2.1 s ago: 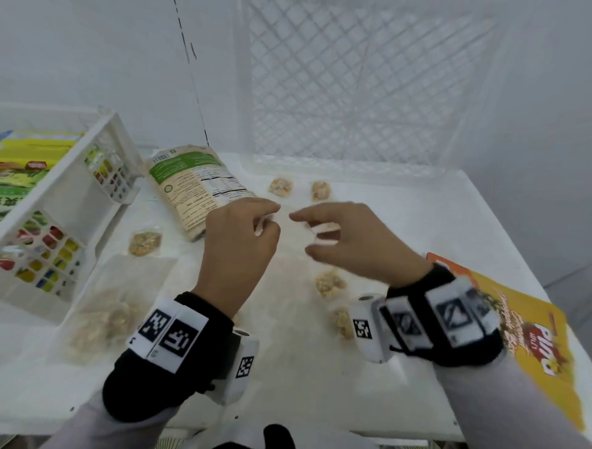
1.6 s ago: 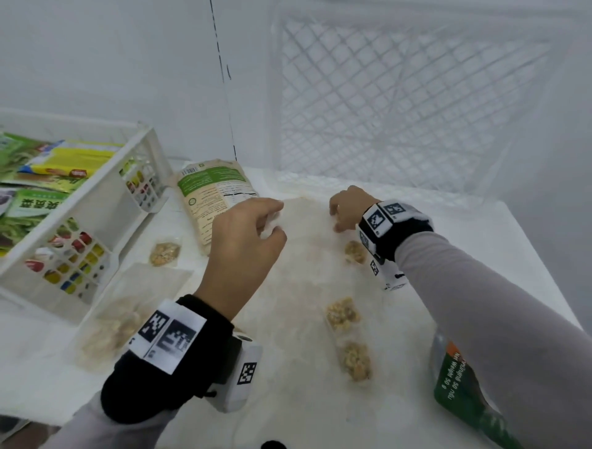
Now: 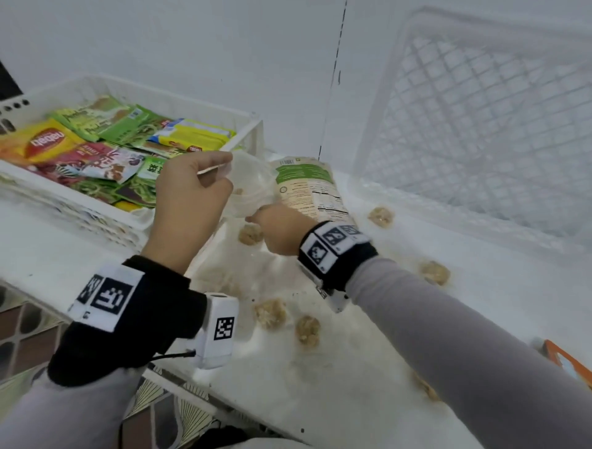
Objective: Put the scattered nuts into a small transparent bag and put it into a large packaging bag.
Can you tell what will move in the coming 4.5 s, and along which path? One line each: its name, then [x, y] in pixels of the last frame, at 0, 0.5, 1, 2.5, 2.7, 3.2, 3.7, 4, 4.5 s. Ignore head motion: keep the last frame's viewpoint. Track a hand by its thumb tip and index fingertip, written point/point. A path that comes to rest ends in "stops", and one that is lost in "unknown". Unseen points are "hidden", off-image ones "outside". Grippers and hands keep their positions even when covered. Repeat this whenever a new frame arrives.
small transparent zip bag: [248, 185] [246, 169] [266, 201] [282, 233] [283, 240] [285, 242] [289, 243] [290, 239] [289, 231]
wrapped nut cluster: [250, 234] [273, 220] [265, 192] hidden hidden hidden hidden hidden hidden
wrapped nut cluster: [270, 314] [270, 314] [270, 314] [286, 227] [285, 243] hidden hidden hidden hidden
wrapped nut cluster: [317, 267] [317, 267] [317, 267] [317, 267] [317, 267] [317, 267] [319, 265] [320, 187] hidden
left hand: [224, 173]/[230, 150] [216, 169]/[222, 142] [252, 203]/[268, 177] [273, 239]/[296, 208] [268, 245]/[292, 212] [275, 240]/[287, 203] [269, 234]/[289, 205] [274, 237]/[292, 203] [276, 238]/[294, 204]
right hand: [265, 232]/[248, 219] [271, 214]/[268, 208] [277, 187]/[270, 173] [283, 228]/[287, 221] [294, 236]/[285, 227] [342, 232]/[327, 221] [327, 267]/[318, 271] [332, 205]/[337, 194] [300, 241]/[281, 230]

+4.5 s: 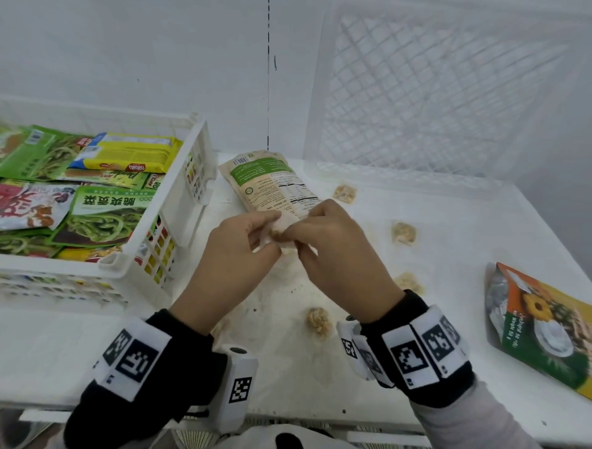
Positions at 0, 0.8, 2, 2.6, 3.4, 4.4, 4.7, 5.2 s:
small transparent zip bag: [284, 233] [287, 235] [286, 243] [291, 294] [280, 276] [304, 270] [305, 270] [310, 270]
wrapped nut cluster: [319, 321] [324, 300] hidden hidden hidden hidden hidden hidden
left hand: [272, 243]/[280, 205] [271, 233]/[279, 200] [296, 256]/[289, 191] [318, 305]/[311, 298] [300, 267]/[299, 263] [279, 245]/[278, 246] [284, 243]/[284, 244] [303, 241]/[305, 243]
right hand: [299, 240]/[276, 234] [323, 295]/[313, 292] [307, 247]/[292, 243] [299, 249]/[297, 266] [331, 196]/[339, 186] [333, 239]/[334, 247] [311, 241]/[308, 241] [315, 240]/[315, 245]

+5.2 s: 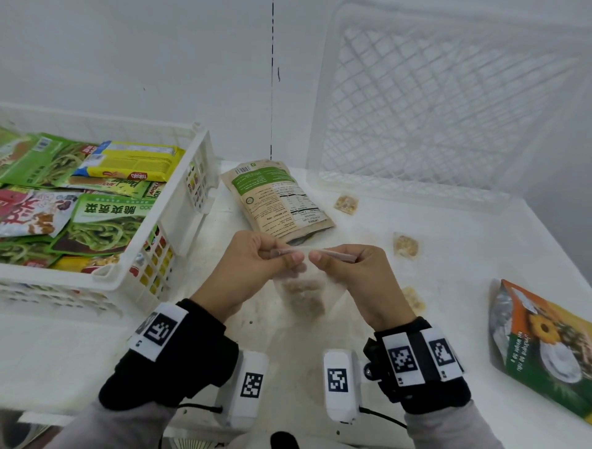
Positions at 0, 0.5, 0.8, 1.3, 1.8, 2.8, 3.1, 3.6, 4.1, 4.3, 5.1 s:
kraft pouch with green label: [277, 202] [277, 202] [277, 202] [277, 202] [277, 202] [276, 181] [280, 178] [264, 174] [264, 181] [267, 181] [270, 203]
small transparent zip bag: [306, 284] [304, 292] [285, 284] [252, 356] [260, 328] stops
left hand: [300, 255]/[301, 256] [278, 256]/[279, 257] [260, 245]/[267, 255] [254, 328]/[245, 283] [260, 251]/[255, 239] [250, 182]/[249, 171] [243, 176]/[261, 166] [242, 187]/[262, 154] [250, 206]/[268, 178] [245, 215]/[262, 186] [292, 254]/[292, 251]
right hand: [312, 254]/[311, 259] [336, 256]/[327, 260] [302, 290]/[294, 270] [262, 325]/[282, 360] [328, 239]/[324, 247] [303, 167]/[310, 190] [302, 157]/[330, 184] [280, 176]/[267, 172] [256, 206]/[257, 218] [262, 204]/[261, 206] [398, 227]/[393, 228]

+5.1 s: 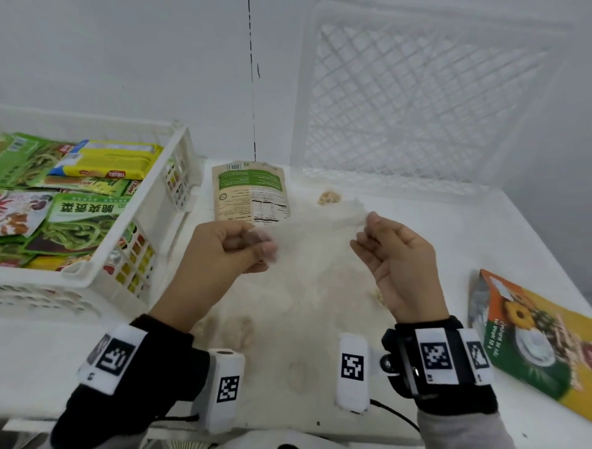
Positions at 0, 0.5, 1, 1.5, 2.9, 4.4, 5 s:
small transparent zip bag: [314, 236] [319, 262] [334, 258] [354, 253] [316, 235] [382, 264] [373, 262]
wrapped nut cluster: [409, 333] [409, 333] [409, 333] [409, 333] [409, 333] [408, 340] [411, 250]
left hand: [269, 248]/[269, 244] [312, 248]/[300, 247] [326, 250]/[328, 240] [340, 254]/[340, 246] [306, 233]/[313, 211] [371, 260]/[378, 229] [363, 266]/[374, 230]
right hand: [374, 218]/[368, 219] [305, 272]/[313, 248] [338, 254]/[343, 255] [366, 228]/[371, 227] [342, 199]/[342, 204] [410, 351]/[391, 324] [415, 249]/[409, 245]

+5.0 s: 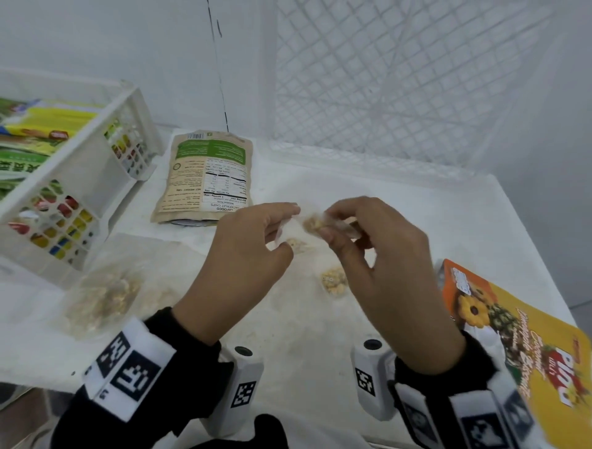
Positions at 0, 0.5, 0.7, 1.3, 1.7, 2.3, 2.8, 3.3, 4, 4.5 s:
kraft pouch with green label: [205, 179] [205, 179] [205, 179] [205, 179] [205, 179] [205, 179] [205, 179] [205, 179] [204, 174] [193, 148]
small transparent zip bag: [298, 239] [299, 238] [296, 236] [291, 240] [279, 240] [252, 247] [221, 255] [177, 240] [174, 239] [170, 239]
wrapped nut cluster: [350, 220] [350, 220] [350, 220] [336, 219] [276, 234] hidden hidden hidden hidden hidden
wrapped nut cluster: [334, 280] [334, 280] [334, 280] [334, 280] [334, 280] [334, 280] [314, 275] [173, 231] hidden hidden
left hand: [286, 242]/[303, 203] [290, 248]/[307, 206] [282, 238]/[294, 196] [276, 249]/[291, 201] [262, 244]/[275, 194] [229, 251]/[250, 205] [195, 263]/[222, 210] [159, 255]/[182, 201] [144, 251]/[161, 196] [141, 253]/[157, 198]
right hand: [323, 222]/[324, 219] [320, 246]/[299, 238] [359, 193]/[326, 183] [334, 223]/[327, 216] [300, 233]/[295, 228] [337, 260]/[321, 234] [305, 278]/[309, 263] [154, 246]/[170, 227] [214, 199]/[250, 176] [224, 179]/[221, 167]

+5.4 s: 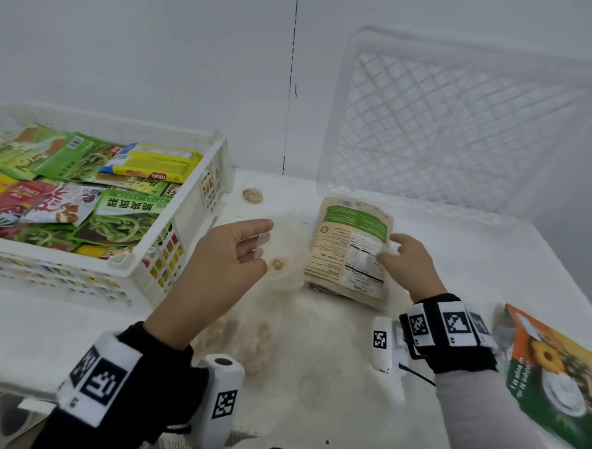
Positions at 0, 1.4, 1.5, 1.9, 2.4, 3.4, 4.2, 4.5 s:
kraft pouch with green label: [350, 250] [347, 232] stops
small transparent zip bag: [282, 255] [249, 224] [257, 225] [284, 246] [327, 272] [355, 320] [371, 321] [368, 320]
wrapped nut cluster: [253, 195] [253, 146] [260, 167] [288, 237] hidden hidden hidden hidden
left hand: [258, 258]/[272, 216] [235, 226]/[236, 189] [252, 231]/[247, 190] [282, 264]/[292, 209] [326, 277]/[347, 225] [376, 317]/[372, 316] [376, 297]/[377, 293] [364, 288]/[367, 281]
right hand: [377, 251]/[387, 232] [256, 155]/[250, 147] [267, 179]/[261, 172] [306, 236]/[292, 234] [340, 285]/[342, 285] [376, 246]/[380, 256] [390, 267]/[389, 244] [392, 289]/[385, 282]

